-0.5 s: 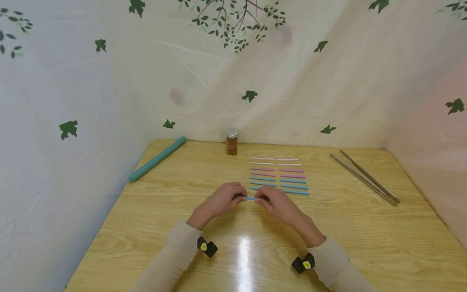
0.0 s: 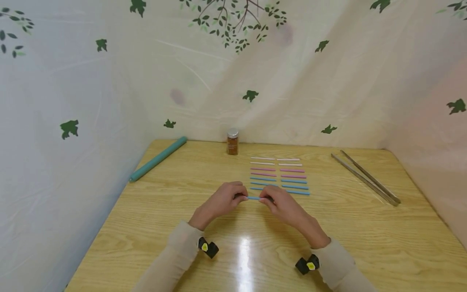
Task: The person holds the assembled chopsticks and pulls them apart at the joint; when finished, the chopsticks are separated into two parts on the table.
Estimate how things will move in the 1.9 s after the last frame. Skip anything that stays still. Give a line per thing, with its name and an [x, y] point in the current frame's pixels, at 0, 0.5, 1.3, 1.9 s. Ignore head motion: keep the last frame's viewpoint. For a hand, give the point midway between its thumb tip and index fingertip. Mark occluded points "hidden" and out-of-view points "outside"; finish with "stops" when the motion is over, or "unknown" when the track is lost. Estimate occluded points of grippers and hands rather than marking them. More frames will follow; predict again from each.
blue chopstick half: [243, 197] [248, 197] [254, 197] [265, 197]
blue chopstick half: [263, 200] [316, 193] [298, 202] [295, 200]
right hand: [260, 200] [311, 194] [297, 201] [295, 200]

